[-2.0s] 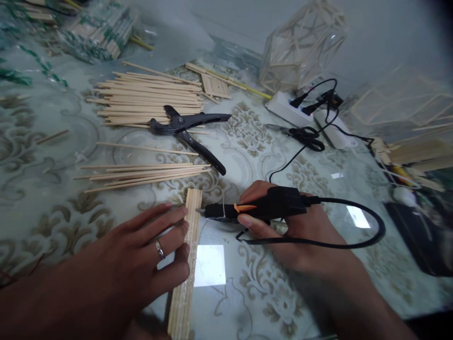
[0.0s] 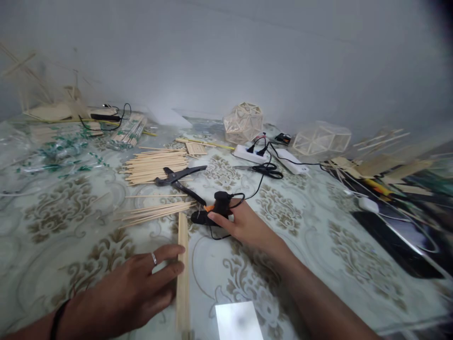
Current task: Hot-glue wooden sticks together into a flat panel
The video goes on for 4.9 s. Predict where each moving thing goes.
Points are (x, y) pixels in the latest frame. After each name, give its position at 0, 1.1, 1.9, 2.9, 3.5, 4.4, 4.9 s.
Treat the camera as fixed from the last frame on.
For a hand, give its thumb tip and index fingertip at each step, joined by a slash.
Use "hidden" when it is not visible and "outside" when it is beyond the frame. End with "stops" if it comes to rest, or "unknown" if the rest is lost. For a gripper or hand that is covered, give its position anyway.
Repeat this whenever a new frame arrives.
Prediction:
black hot glue gun: (212, 212) (217, 224) (216, 229) (217, 229) (216, 229) (217, 226) (219, 232)
left hand: (169, 290)/(182, 271) (160, 288)/(177, 278) (161, 292)/(172, 281) (160, 298)/(173, 282) (158, 292)/(171, 281) (156, 290)/(171, 278) (153, 290)/(170, 279)
right hand: (208, 212)/(211, 218) (211, 226)/(221, 235) (214, 232)/(215, 236) (212, 236)/(214, 237) (212, 237)/(213, 234) (212, 231)/(215, 234) (209, 241)/(215, 239)

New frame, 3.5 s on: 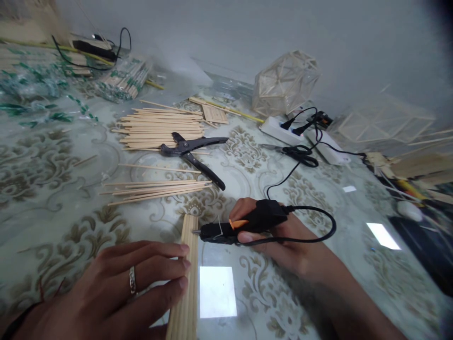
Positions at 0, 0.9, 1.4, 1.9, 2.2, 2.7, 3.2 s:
black hot glue gun: (242, 224) (241, 218) (246, 229) (254, 225) (265, 192) (247, 194) (269, 183)
glued wooden stick panel: (187, 281) (186, 281) (186, 280) (188, 277) (189, 277) (187, 276) (188, 272)
left hand: (154, 299)/(173, 287) (151, 298)/(173, 283) (147, 294)/(172, 283) (161, 296)/(180, 279) (168, 302)/(183, 280) (163, 278)/(184, 281) (169, 278)/(184, 282)
right hand: (234, 234)/(236, 230) (234, 225)/(236, 228) (231, 240)/(237, 237) (239, 236)/(238, 223) (255, 203)/(254, 184) (281, 210)/(258, 212) (251, 202)/(265, 195)

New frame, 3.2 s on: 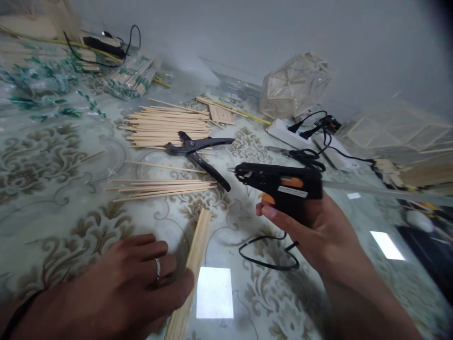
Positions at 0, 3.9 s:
black hot glue gun: (277, 186) (249, 242)
right hand: (258, 204)/(272, 198) (223, 257)/(236, 254)

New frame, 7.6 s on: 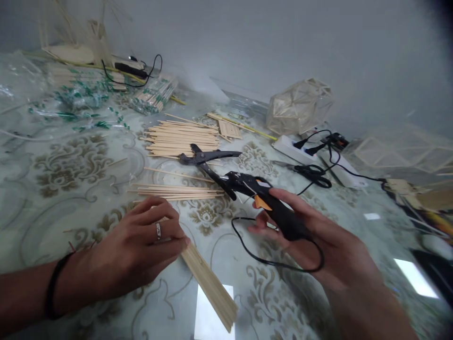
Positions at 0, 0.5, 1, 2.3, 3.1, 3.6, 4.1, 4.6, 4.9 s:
black hot glue gun: (263, 198) (265, 229) (248, 242) (255, 257) (252, 251) (252, 250) (259, 249) (254, 251) (256, 252)
left hand: (183, 239)/(183, 251) (181, 233)/(184, 247) (180, 235)/(181, 251) (179, 237)/(183, 250) (179, 238)/(183, 252) (179, 236)/(185, 249) (175, 237)/(184, 249) (170, 238)/(184, 252) (167, 239)/(183, 251)
right hand: (291, 210)/(270, 197) (259, 228)/(253, 220) (254, 249)/(240, 236) (269, 266)/(247, 249) (262, 261)/(244, 241) (261, 267)/(244, 244) (271, 265)/(250, 242) (267, 272)/(247, 244) (271, 274)/(249, 245)

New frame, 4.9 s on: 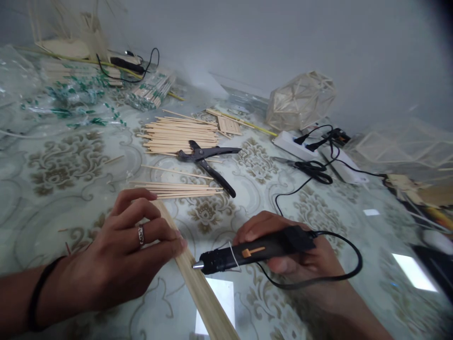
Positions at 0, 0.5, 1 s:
black hot glue gun: (255, 250) (257, 255) (261, 260)
right hand: (270, 273)/(249, 242) (278, 281)/(251, 248) (287, 291)/(254, 254)

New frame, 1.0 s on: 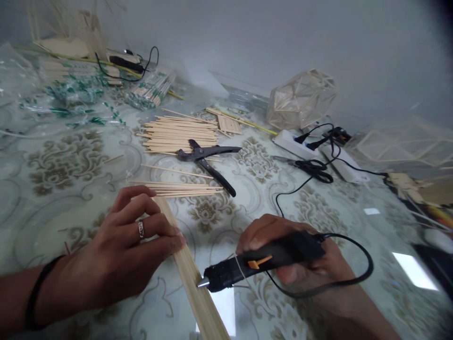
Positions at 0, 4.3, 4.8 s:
black hot glue gun: (260, 260) (232, 237) (229, 255)
right hand: (287, 290)/(254, 253) (256, 275)/(230, 267) (249, 259)/(230, 252)

